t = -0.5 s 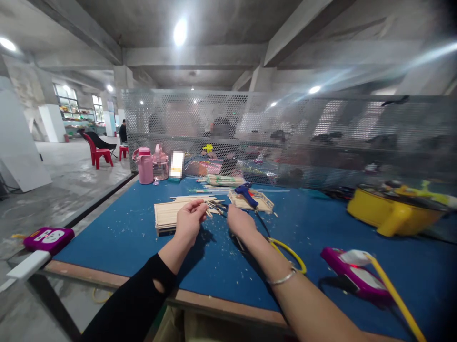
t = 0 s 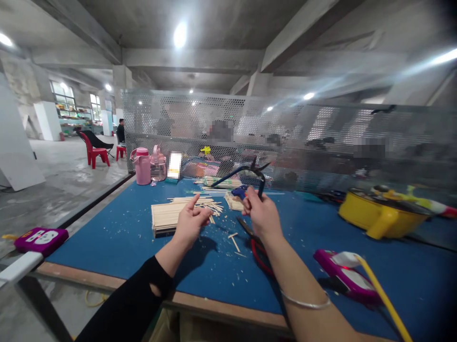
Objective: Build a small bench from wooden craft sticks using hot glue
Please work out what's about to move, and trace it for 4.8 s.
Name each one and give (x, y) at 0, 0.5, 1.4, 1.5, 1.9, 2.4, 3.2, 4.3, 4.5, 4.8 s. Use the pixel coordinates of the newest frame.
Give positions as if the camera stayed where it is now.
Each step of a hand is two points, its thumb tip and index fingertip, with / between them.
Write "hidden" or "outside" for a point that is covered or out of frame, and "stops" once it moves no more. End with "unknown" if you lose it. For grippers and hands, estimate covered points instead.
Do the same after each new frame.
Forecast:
blue handled cutting pliers: (251, 172) (235, 184) (215, 207) (212, 206) (229, 194) (235, 199) (244, 197) (251, 201) (249, 200) (229, 210)
short wooden stick pieces: (210, 215) (190, 203) (200, 207) (201, 205) (208, 205) (212, 211) (216, 211) (216, 211) (217, 212) (217, 221)
left hand: (215, 208)/(199, 195) (192, 196)/(180, 190) (204, 202)/(194, 191) (204, 200)/(194, 191) (207, 204)/(202, 199) (214, 208)/(208, 201) (214, 210)/(211, 207) (212, 208)/(213, 205) (213, 210)/(214, 208) (218, 221)/(220, 224)
right hand: (247, 186)/(249, 199) (238, 195)/(237, 206) (203, 227)/(197, 219) (205, 228)/(201, 221) (212, 207)/(218, 207) (212, 214)/(216, 213) (218, 211)/(224, 207) (222, 210)/(225, 208) (222, 211)/(226, 210) (217, 224)/(217, 220)

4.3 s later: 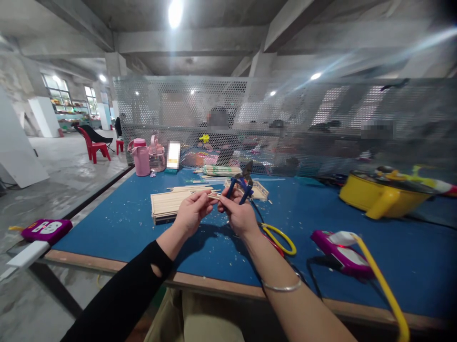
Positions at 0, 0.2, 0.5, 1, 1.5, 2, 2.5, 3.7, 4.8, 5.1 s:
blue handled cutting pliers: (243, 181) (241, 180) (221, 192) (222, 187) (224, 194) (224, 200) (225, 200) (228, 206) stops
short wooden stick pieces: (214, 197) (214, 197) (215, 207) (213, 208) (213, 204) (212, 199) (213, 200) stops
left hand: (209, 194)/(211, 191) (211, 195)/(212, 195) (216, 206)/(218, 209) (219, 216)/(218, 209) (216, 203)/(212, 201) (214, 204)/(216, 204) (216, 204)/(217, 202) (217, 206)/(214, 205) stops
right hand: (219, 195)/(223, 194) (219, 196)/(223, 195) (215, 209)/(215, 206) (214, 204)/(216, 206) (226, 207)/(216, 194) (244, 216)/(228, 192) (248, 215)/(230, 189) (251, 224)/(223, 204) (246, 217)/(231, 196) (245, 218)/(228, 201)

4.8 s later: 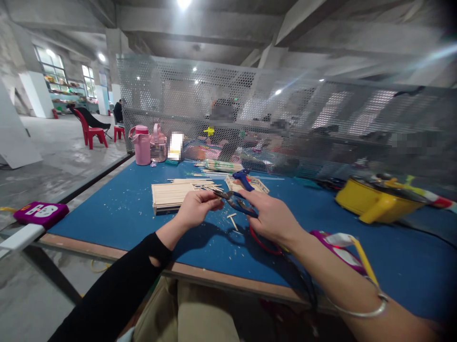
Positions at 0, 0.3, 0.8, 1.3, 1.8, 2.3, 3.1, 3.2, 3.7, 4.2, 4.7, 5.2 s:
red and yellow handled scissors: (261, 239) (261, 239) (261, 239) (261, 239) (261, 239) (261, 239) (257, 222) (256, 224) (270, 226) (252, 222) stops
blue handled cutting pliers: (233, 199) (233, 200) (229, 202) (219, 195) (225, 199) stops
short wooden stick pieces: (219, 198) (219, 197) (219, 200) (214, 199) (211, 194) (214, 199) (214, 194) (214, 195) (219, 202) (225, 213) stops
left hand: (223, 201)/(224, 202) (224, 202)/(220, 202) (225, 202)/(220, 200) (217, 197)/(215, 195) (216, 192)/(213, 184) (222, 193)/(216, 181) (220, 191)/(216, 192) (220, 191)/(217, 192) (225, 201)/(222, 202) (229, 215)/(231, 217) (230, 220)/(228, 222) (232, 215)/(230, 217)
right hand: (250, 213)/(235, 191) (249, 214)/(232, 196) (240, 219)/(223, 211) (214, 204)/(221, 199) (228, 185)/(223, 199) (215, 197)/(211, 210) (253, 224)/(255, 220) (263, 234)/(259, 225) (272, 231)/(261, 216) (240, 234)/(239, 213) (239, 237)/(235, 211) (240, 226)/(237, 217)

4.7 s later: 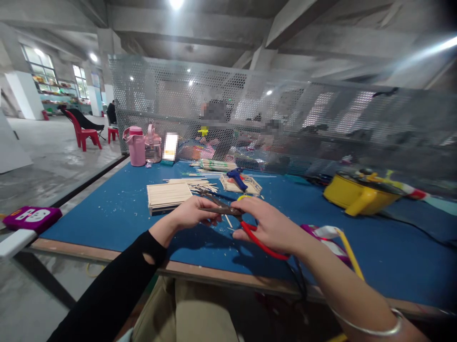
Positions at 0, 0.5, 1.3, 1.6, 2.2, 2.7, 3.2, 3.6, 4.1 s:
red and yellow handled scissors: (244, 218) (243, 218) (243, 218) (242, 215) (243, 215) (243, 215) (251, 218) (264, 227) (264, 227)
short wooden stick pieces: (218, 212) (218, 211) (216, 211) (215, 208) (216, 209) (217, 208) (213, 200) stops
left hand: (224, 217)/(222, 219) (225, 212)/(224, 214) (224, 214)/(221, 216) (223, 212)/(221, 214) (223, 215)/(221, 215) (225, 210)/(222, 214) (220, 195)/(213, 198) stops
right hand: (233, 234)/(228, 208) (233, 222)/(231, 215) (231, 234)/(229, 209) (230, 230)/(230, 208) (231, 237)/(228, 205) (230, 226)/(229, 210) (252, 219)/(252, 222) (226, 203)/(226, 217) (212, 199)/(209, 212)

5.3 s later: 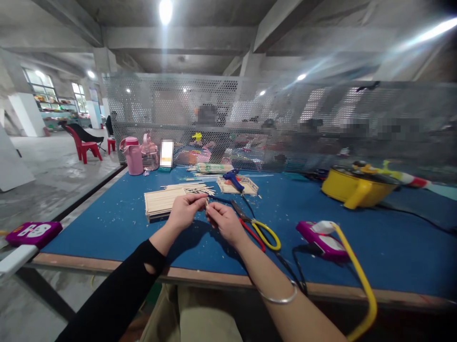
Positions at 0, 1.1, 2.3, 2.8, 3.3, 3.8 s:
short wooden stick pieces: (208, 202) (207, 206) (209, 213) (213, 204) (211, 209) (211, 209)
left hand: (207, 200)/(208, 195) (207, 195)/(210, 204) (209, 215)/(210, 221) (217, 206)/(215, 212) (219, 211)/(214, 218) (221, 216)/(215, 198)
right hand: (206, 206)/(208, 217) (209, 207)/(211, 218) (210, 212)/(216, 221) (214, 203)/(209, 204) (211, 208)/(209, 211) (211, 208)/(210, 212)

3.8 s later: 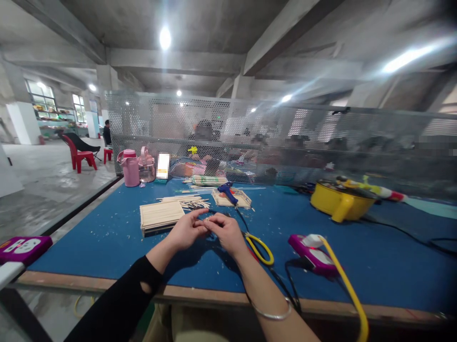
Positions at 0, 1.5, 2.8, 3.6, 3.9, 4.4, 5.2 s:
red and yellow handled scissors: (253, 244) (228, 231) (231, 237) stops
short wooden stick pieces: (205, 222) (209, 225) (211, 230) (210, 228) (209, 228) stops
left hand: (214, 229)/(209, 211) (214, 225)/(213, 231) (213, 232)/(215, 233) (214, 230)/(216, 233) (212, 227)/(215, 232) stops
right hand: (205, 221)/(204, 225) (232, 240)/(219, 221) (234, 243)/(218, 225) (236, 246)/(219, 224) (235, 242)/(218, 224) (232, 238)/(219, 225) (229, 240)/(216, 225)

